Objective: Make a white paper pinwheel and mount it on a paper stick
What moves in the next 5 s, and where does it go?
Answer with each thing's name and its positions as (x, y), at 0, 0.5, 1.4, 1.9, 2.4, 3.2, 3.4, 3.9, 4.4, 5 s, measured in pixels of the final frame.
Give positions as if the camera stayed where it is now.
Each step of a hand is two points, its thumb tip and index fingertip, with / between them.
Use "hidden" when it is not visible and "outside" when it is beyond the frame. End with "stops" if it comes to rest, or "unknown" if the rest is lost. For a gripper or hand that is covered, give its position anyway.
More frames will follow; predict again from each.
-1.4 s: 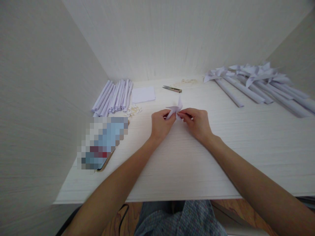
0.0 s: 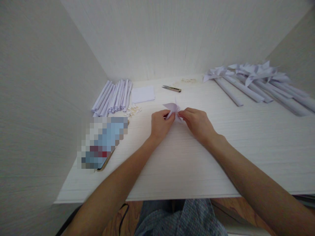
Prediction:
right hand: (181, 116)/(176, 119) (179, 113)/(176, 117) (180, 111)/(181, 118) (180, 110)/(181, 118) (179, 110)/(182, 117) (180, 109)/(184, 118) (181, 108)/(183, 119) (180, 108)/(183, 120) (180, 109)/(180, 115) (181, 107)/(183, 117)

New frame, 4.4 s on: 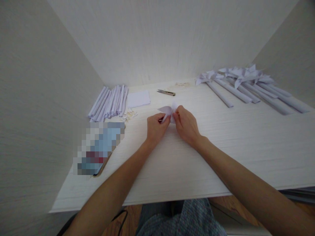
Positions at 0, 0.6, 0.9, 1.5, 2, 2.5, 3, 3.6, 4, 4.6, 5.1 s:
white paper pinwheel head: (170, 111) (170, 111) (169, 111) (171, 111) (170, 110) (172, 107) (175, 107) (175, 106) (172, 109) stops
left hand: (169, 116)/(165, 125) (170, 116)/(166, 124) (170, 116)/(166, 125) (170, 116)/(168, 124) (168, 114)/(167, 123) (170, 116)/(172, 121) (173, 115)/(177, 115) (174, 116)/(173, 109) stops
right hand: (174, 113)/(174, 118) (174, 111)/(177, 120) (174, 109)/(179, 118) (176, 109)/(179, 119) (174, 111)/(177, 120) (175, 111)/(178, 121) (177, 109)/(180, 120) (176, 110)/(177, 120) stops

